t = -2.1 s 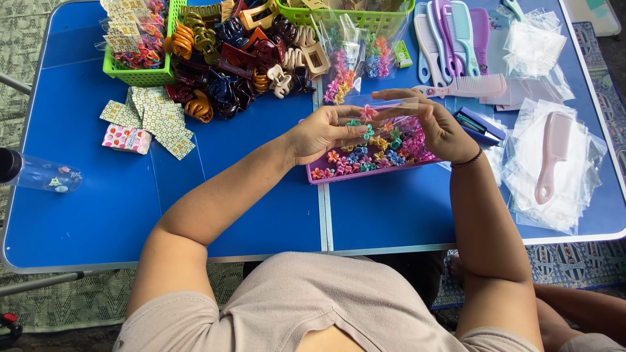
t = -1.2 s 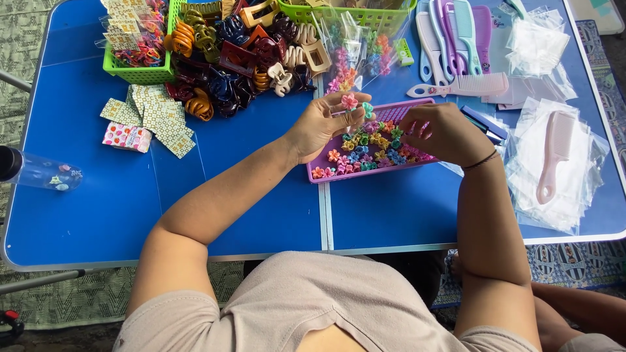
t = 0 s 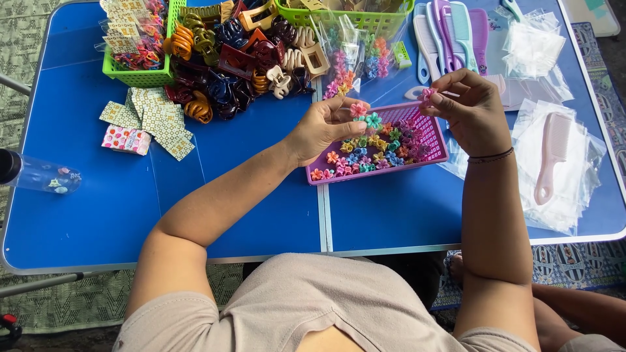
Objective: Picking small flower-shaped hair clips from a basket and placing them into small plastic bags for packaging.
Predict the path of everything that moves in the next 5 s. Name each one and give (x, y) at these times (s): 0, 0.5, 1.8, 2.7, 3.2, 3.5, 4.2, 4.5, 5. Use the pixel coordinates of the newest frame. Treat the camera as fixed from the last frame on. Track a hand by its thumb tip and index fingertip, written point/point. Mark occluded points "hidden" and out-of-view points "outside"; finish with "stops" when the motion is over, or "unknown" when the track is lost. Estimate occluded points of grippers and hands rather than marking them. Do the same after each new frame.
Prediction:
clear bag with pink and teal flower clips: (375, 110) (351, 82) (349, 87) (384, 135) (386, 137) (384, 136) stops
pink flower clip: hidden hidden hidden (408, 107) (385, 137) (382, 140) (377, 137) stops
left hand: (365, 125)/(366, 104) (355, 103)/(350, 86) (353, 104)/(353, 86) (361, 153)/(372, 138) (365, 154)/(377, 140) stops
right hand: (436, 94)/(437, 86) (390, 147)/(387, 142) (358, 139)/(353, 136) (407, 109)/(413, 100) (436, 90)/(404, 110) (427, 100)/(386, 130) (428, 111)/(378, 132) (436, 112)/(382, 138) (427, 119)/(378, 128)

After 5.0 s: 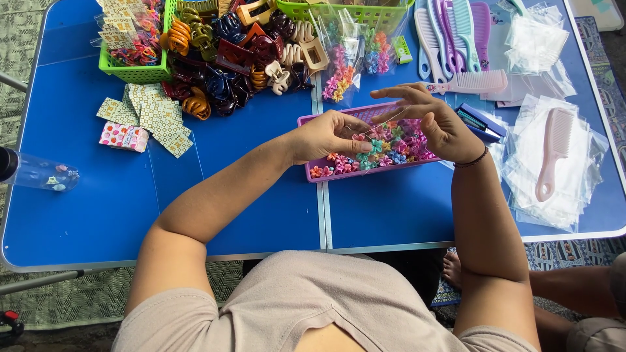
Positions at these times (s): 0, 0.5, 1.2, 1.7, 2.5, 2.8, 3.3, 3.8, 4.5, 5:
clear bag with pink and teal flower clips: (380, 133) (377, 131) (362, 125) (365, 105) (374, 68) stops
clear bag for green and purple flower clips: hidden hidden hidden hidden hidden hidden hidden (453, 117) (366, 113) (368, 120)
pink flower clip: (375, 133) (366, 127) (364, 115) (362, 107) hidden hidden hidden hidden hidden hidden
left hand: (366, 148)/(375, 135) (366, 147)/(375, 134) (362, 113)/(370, 107) (339, 85)/(355, 83) (342, 99)/(352, 97) (342, 101)/(353, 97) (345, 99)/(358, 101) (347, 99)/(358, 101) (366, 118)/(377, 83) (353, 107)/(354, 95)
right hand: (428, 116)/(378, 126) (419, 115)/(381, 117) (372, 115)/(368, 110) (391, 94)/(388, 88) (389, 67)/(391, 65) (414, 65)/(421, 47) (442, 117)/(448, 111) (453, 108)/(452, 104) (358, 110)/(353, 103) (381, 99)/(378, 97)

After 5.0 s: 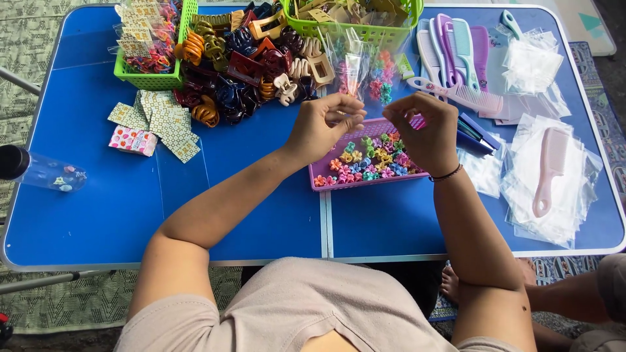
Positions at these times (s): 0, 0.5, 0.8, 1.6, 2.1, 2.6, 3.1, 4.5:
clear bag for green and purple flower clips: (375, 130) (376, 132) (374, 148) (361, 96) (353, 90) (369, 131) (373, 139) (383, 135)
green flower clip: hidden hidden hidden hidden hidden (401, 107) (381, 122) (370, 128)
left hand: (360, 117)/(362, 105) (360, 113)/(366, 111) (368, 121)/(374, 81) (340, 83)/(340, 85) (349, 91)/(351, 90) (363, 123)/(367, 133) (363, 128)/(370, 139) (370, 138)/(375, 124)
right hand: (389, 110)/(385, 108) (387, 114)/(387, 109) (399, 108)/(394, 107) (401, 124)/(401, 118) (382, 144)/(387, 136) (405, 110)/(405, 98) (388, 126)/(383, 114) (380, 139)/(380, 127)

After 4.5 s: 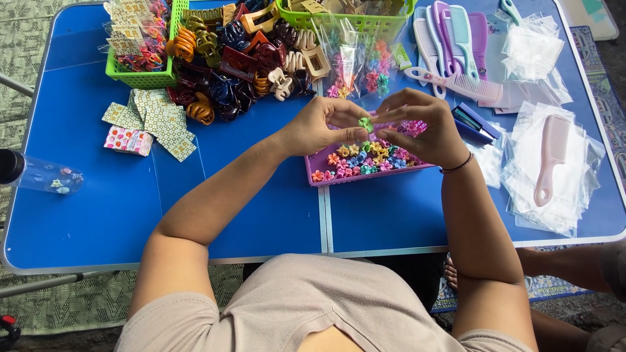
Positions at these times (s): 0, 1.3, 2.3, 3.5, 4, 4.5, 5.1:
clear bag for green and purple flower clips: (379, 129) (383, 127) (380, 120) (372, 103) (376, 114) (384, 127) (384, 130)
green flower clip: (366, 123) (363, 122) (361, 131) (359, 117) (359, 123) (363, 135) (364, 137)
light green flower clip: hidden hidden hidden hidden (406, 103) (398, 115) (370, 133)
left hand: (366, 133)/(371, 119) (361, 133)/(367, 117) (366, 129)/(371, 119) (363, 126)/(363, 101) (362, 131)/(366, 107) (365, 143)/(373, 119) (364, 148)/(373, 125)
right hand: (376, 134)/(376, 122) (379, 133)/(374, 120) (373, 144)/(369, 131) (401, 142)/(397, 137) (406, 108)/(410, 96) (402, 102)/(404, 101) (402, 123)/(371, 129)

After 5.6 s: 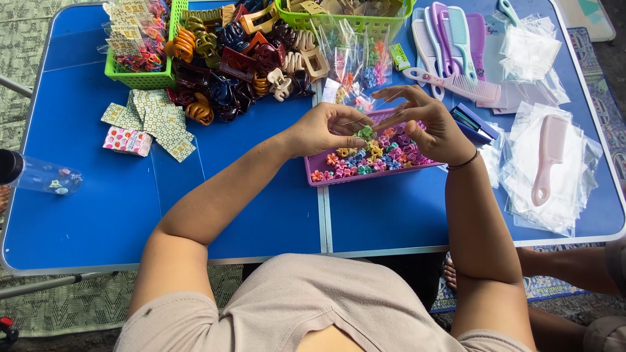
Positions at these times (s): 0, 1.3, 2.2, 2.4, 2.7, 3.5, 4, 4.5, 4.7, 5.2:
clear bag for green and purple flower clips: (383, 127) (372, 93) (367, 100) (363, 106) (376, 132) (401, 138) (400, 143) (395, 143) (394, 140) (394, 136)
green flower clip: (364, 135) (359, 102) (357, 113) (352, 118) (354, 140) (366, 155) (368, 159) (366, 154) stops
light green flower clip: (369, 131) (362, 98) (360, 111) (355, 115) (360, 138) (380, 149) (379, 149) (375, 142) stops
lilac flower clip: hidden hidden hidden (401, 122) (404, 107) (428, 110) (402, 138) (387, 141) (388, 136) (383, 129)
left hand: (361, 146)/(371, 123) (357, 114)/(360, 93) (354, 121)/(358, 105) (350, 125)/(353, 106) (347, 147)/(352, 123) (371, 149)/(384, 132) (372, 155)/(385, 139) (369, 147)/(379, 132) stops
right hand: (406, 125)/(377, 130) (427, 84)/(423, 85) (396, 142)/(388, 123) (403, 123)/(397, 105) (411, 111)/(415, 90) (434, 109)/(435, 105) (412, 122)/(413, 117) (430, 109)/(387, 137) (437, 107)/(386, 111) (443, 98)/(388, 121)

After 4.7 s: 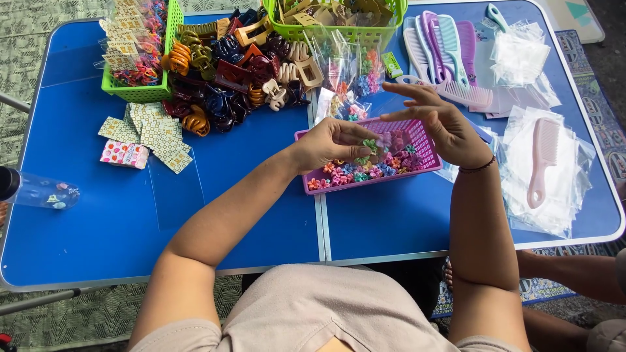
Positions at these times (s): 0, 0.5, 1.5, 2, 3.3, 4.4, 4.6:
clear bag for green and purple flower clips: (389, 146) (388, 143) (380, 134) (367, 113) (374, 117) (362, 100) (376, 124)
green flower clip: (363, 159) (363, 159) (361, 158) (359, 132) (367, 131) (360, 117) (367, 137)
light green flower clip: (370, 146) (370, 145) (371, 151) (366, 121) (369, 124) (362, 110) (370, 130)
lilac flower clip: (383, 142) (378, 136) (366, 135) (351, 118) (354, 124) (346, 111) (354, 129)
left hand: (369, 153)/(378, 138) (367, 152)/(375, 137) (369, 153)/(377, 137) (360, 118)/(362, 110) (362, 136)/(366, 110) (356, 126)/(358, 98) (358, 146)/(370, 118)
right hand: (429, 114)/(380, 118) (434, 105)/(381, 128) (391, 142)/(359, 136) (413, 145)/(404, 136) (410, 110)/(410, 102) (369, 139)/(376, 136) (431, 87)/(432, 88)

